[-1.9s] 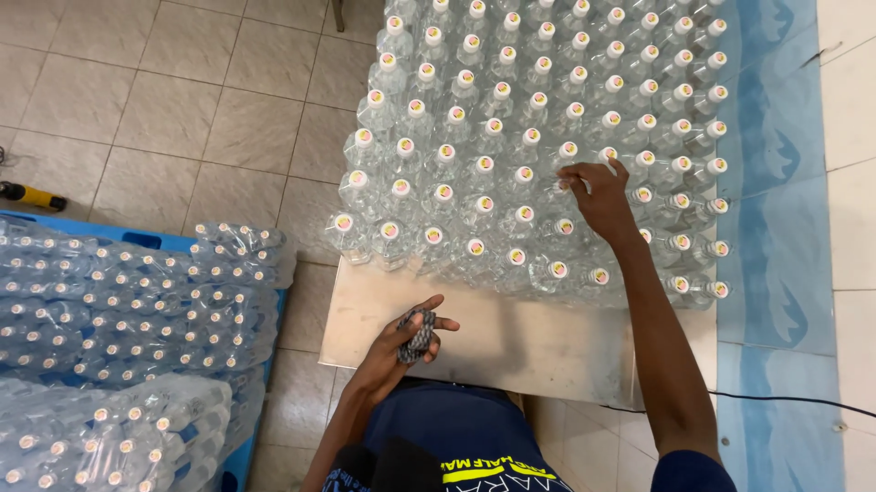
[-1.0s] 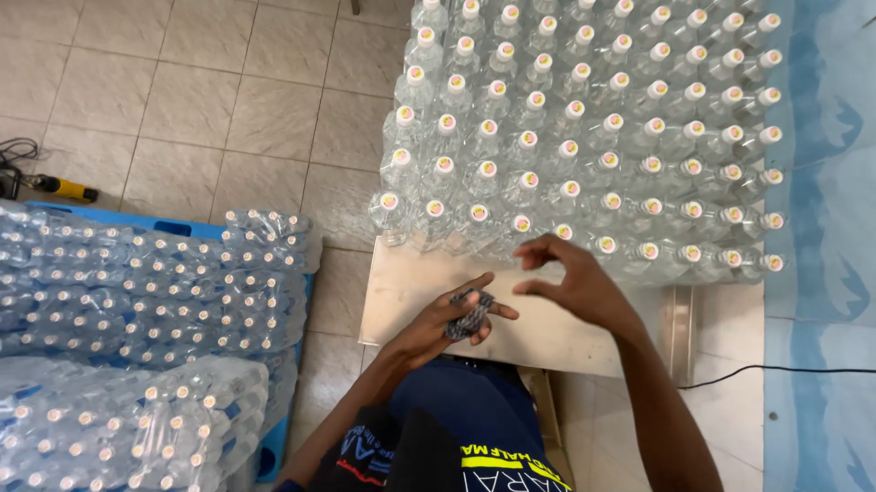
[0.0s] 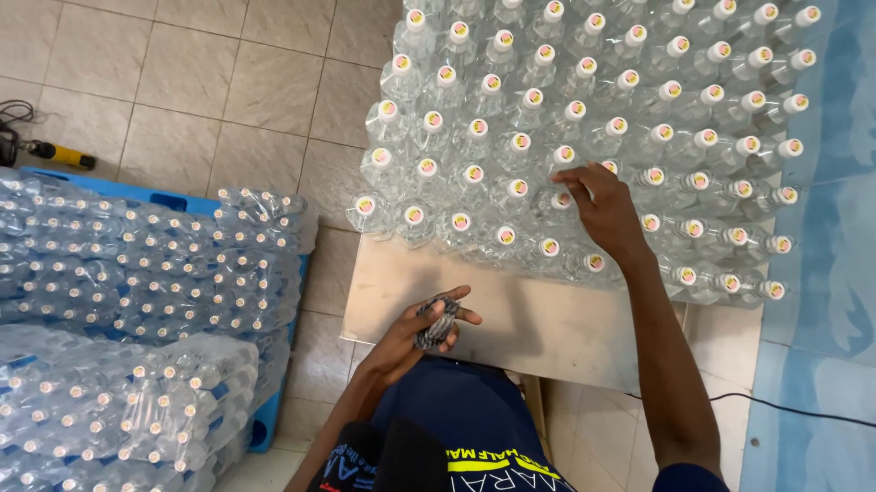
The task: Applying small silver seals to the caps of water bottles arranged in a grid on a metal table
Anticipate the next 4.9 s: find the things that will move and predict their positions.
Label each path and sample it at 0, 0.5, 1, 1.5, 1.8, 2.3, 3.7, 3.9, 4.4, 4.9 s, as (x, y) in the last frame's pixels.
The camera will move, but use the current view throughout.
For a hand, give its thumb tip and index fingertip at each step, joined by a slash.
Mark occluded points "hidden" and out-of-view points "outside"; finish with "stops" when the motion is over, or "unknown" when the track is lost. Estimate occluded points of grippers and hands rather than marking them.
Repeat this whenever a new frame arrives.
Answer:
bundle of silver seals: (437, 324) (423, 325) (345, 341) (189, 356) (181, 325) (213, 158) outside outside outside (342, 25)
small clear seal: (558, 179) (561, 197) hidden hidden hidden hidden hidden hidden hidden hidden
small clear seal: hidden hidden hidden hidden hidden (514, 130) (537, 150) (539, 155) hidden hidden
left hand: (440, 305)/(465, 290) (426, 303)/(449, 289) (345, 319)/(377, 303) (188, 337)/(246, 312) (180, 307)/(242, 285) (224, 135)/(269, 143) outside outside outside (356, 29)/(388, 68)
right hand: (566, 180)/(554, 178) (560, 208)/(566, 204) (552, 218)/(563, 164) (197, 345)/(193, 317) (185, 305)/(189, 281) (520, 137)/(521, 132) (526, 147)/(545, 144) (524, 151)/(542, 150) (510, 108)/(548, 102) (341, 0)/(368, 1)

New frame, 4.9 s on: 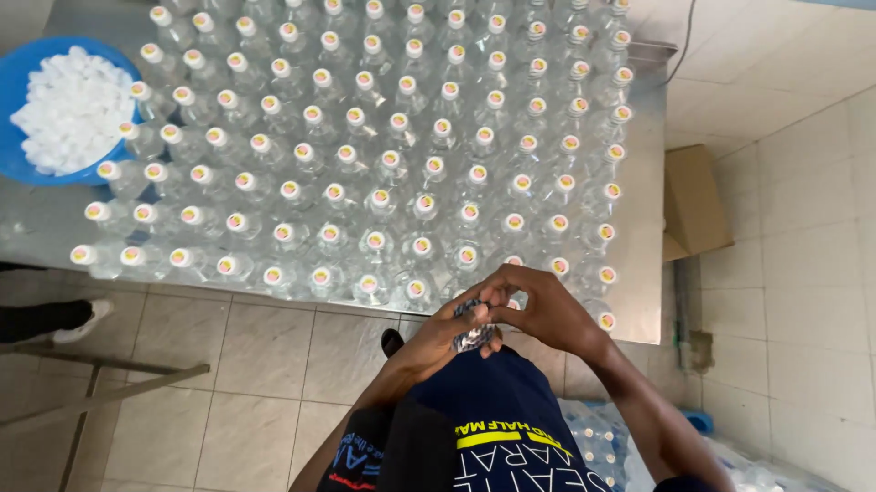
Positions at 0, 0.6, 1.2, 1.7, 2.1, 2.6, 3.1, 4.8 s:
bundle of silver seals: (471, 327) (455, 321) (446, 323) (445, 315) (473, 307) (477, 315) (457, 310) (469, 327)
small clear seal: hidden hidden hidden hidden hidden (497, 288) (530, 168) hidden
left hand: (483, 311)/(500, 281) (459, 296)/(478, 278) (447, 298)/(468, 282) (449, 291)/(471, 276) (472, 289)/(496, 275) (487, 300)/(503, 301) (459, 289)/(479, 275) (471, 306)/(495, 294)
right hand: (482, 321)/(480, 295) (576, 169)/(567, 166) (563, 190)/(572, 192) (567, 194)/(572, 176) (503, 286)/(499, 251) (497, 298)/(495, 281) (539, 171)/(524, 155) unknown

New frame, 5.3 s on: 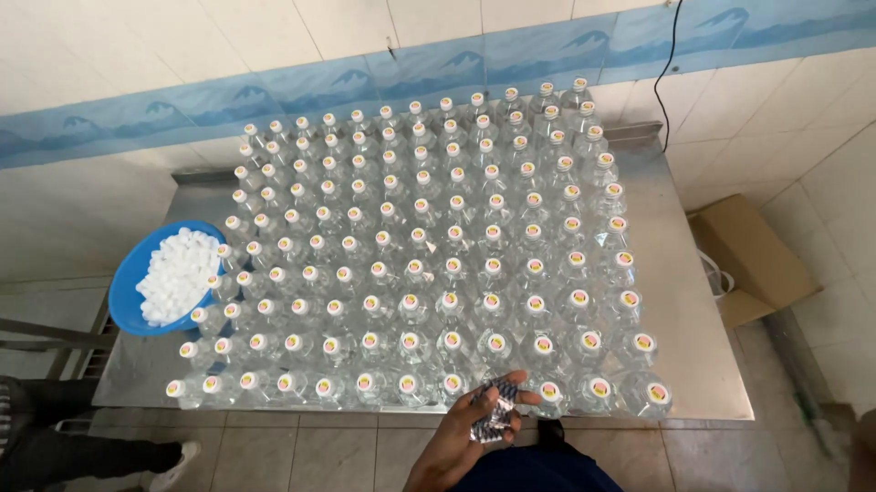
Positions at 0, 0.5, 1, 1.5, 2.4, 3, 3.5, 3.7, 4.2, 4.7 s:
bundle of silver seals: (494, 411) (507, 402) (522, 414) (514, 413) (501, 410) (505, 408) (517, 423) (516, 421) (497, 414) (489, 415)
small clear seal: hidden hidden hidden (536, 381) (581, 298) hidden hidden hidden hidden hidden
small clear seal: hidden hidden hidden hidden hidden hidden hidden (531, 394) (525, 294) (539, 304)
left hand: (494, 387)/(521, 375) (504, 380)/(536, 362) (530, 394)/(555, 401) (515, 389)/(543, 378) (499, 389)/(524, 372) (504, 386)/(524, 366) (525, 406)/(546, 390) (521, 399)/(545, 387) (496, 392)/(517, 373) (484, 394)/(505, 375)

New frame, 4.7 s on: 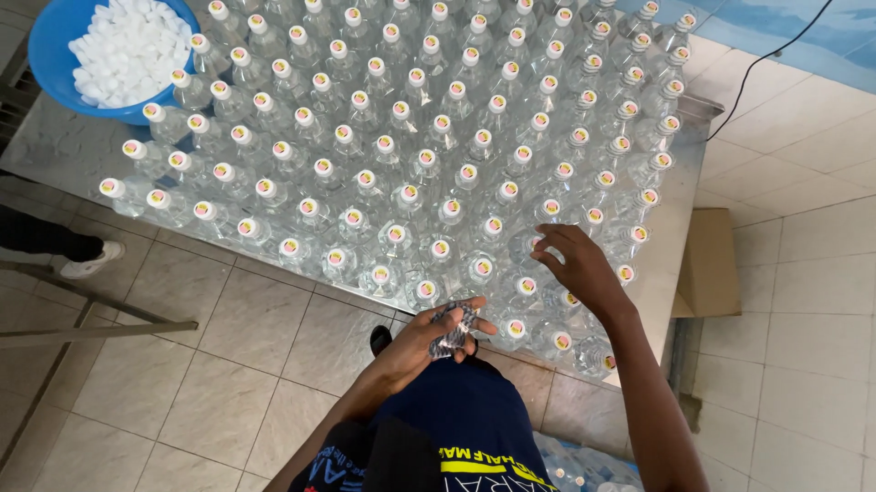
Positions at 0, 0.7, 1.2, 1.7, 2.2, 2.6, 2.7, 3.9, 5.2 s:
bundle of silver seals: (453, 331) (452, 332) (466, 330) (470, 339) (484, 350) (469, 348) (468, 344) (472, 352) (431, 345)
small clear seal: hidden hidden hidden hidden (561, 306) (576, 291) (576, 292) hidden hidden
small clear seal: hidden hidden hidden hidden hidden hidden hidden (496, 331) (526, 287)
left hand: (458, 311)/(481, 299) (461, 312)/(482, 300) (476, 313)/(498, 301) (481, 323)/(499, 312) (498, 331)/(518, 325) (482, 328)/(503, 319) (479, 327)/(500, 318) (487, 339)/(506, 331) (438, 328)/(465, 317)
right hand: (535, 258)/(539, 252) (576, 272)/(577, 243) (572, 265)/(573, 242) (484, 332)/(495, 309) (556, 309)/(559, 296) (581, 292)/(571, 285) (583, 300)/(574, 290) (493, 342)/(503, 316) (520, 298)/(525, 289)

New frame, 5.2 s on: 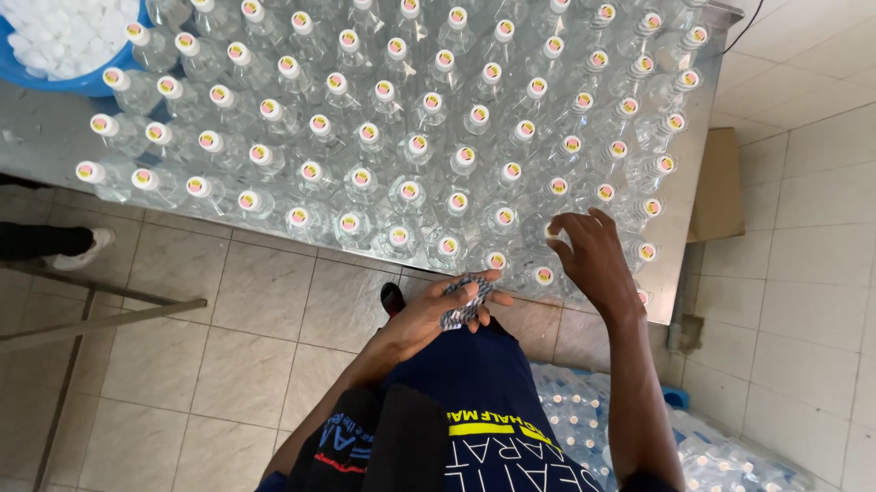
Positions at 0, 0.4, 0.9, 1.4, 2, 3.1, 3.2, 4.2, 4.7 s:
bundle of silver seals: (465, 303) (435, 318) (453, 351) (496, 343) (529, 357) (482, 343) (472, 339) (457, 331) (458, 337)
small clear seal: hidden hidden (478, 339) (598, 266) (594, 285) hidden hidden hidden hidden
small clear seal: hidden hidden hidden hidden hidden (520, 322) (540, 289) hidden hidden
left hand: (473, 286)/(496, 270) (444, 303)/(468, 286) (470, 337)/(493, 325) (511, 330)/(526, 316) (541, 342)/(551, 325) (494, 332)/(516, 316) (483, 325)/(505, 307) (466, 315)/(485, 295) (472, 325)/(492, 306)
right hand: (548, 244)/(553, 234) (541, 259)/(551, 223) (476, 344)/(486, 316) (606, 273)/(593, 261) (593, 295)/(600, 290) (525, 323)/(530, 311) (546, 289)/(544, 283) (532, 298)/(547, 269) (480, 330)/(487, 304)

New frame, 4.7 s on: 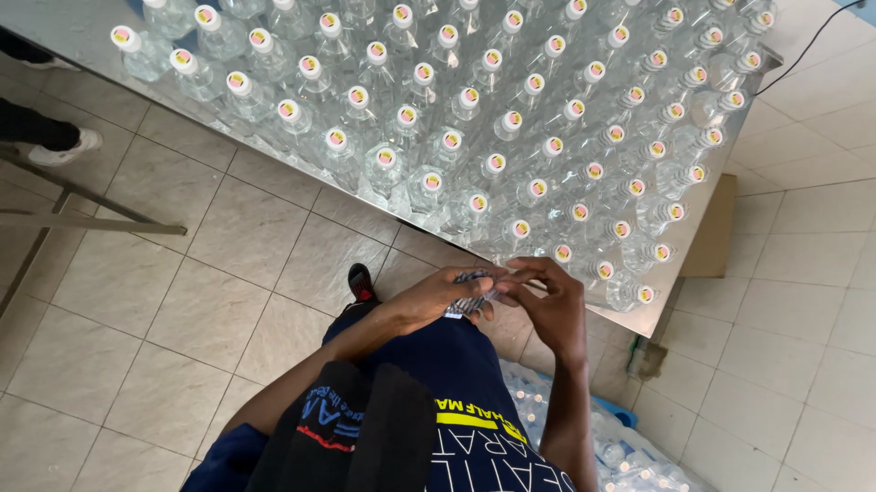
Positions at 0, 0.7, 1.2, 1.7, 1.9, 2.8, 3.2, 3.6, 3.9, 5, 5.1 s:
bundle of silver seals: (469, 292) (436, 273) (442, 268) (420, 263) (419, 276) (421, 258) (449, 238) (463, 236) (475, 223) (394, 209) (389, 191)
small clear seal: (500, 280) (517, 226) hidden hidden hidden hidden hidden hidden hidden hidden hidden
small clear seal: hidden hidden hidden hidden hidden hidden hidden hidden hidden (512, 163) (539, 132)
left hand: (489, 282)/(507, 271) (445, 260)/(464, 246) (445, 249)/(471, 249) (423, 243)/(455, 234) (430, 266)/(460, 250) (435, 241)/(462, 236) (460, 218)/(481, 211) (473, 213)/(490, 207) (482, 197)/(501, 193) (406, 187)/(438, 192) (403, 170)/(436, 177)
right hand: (495, 289)/(508, 264) (526, 232)/(516, 221) unknown

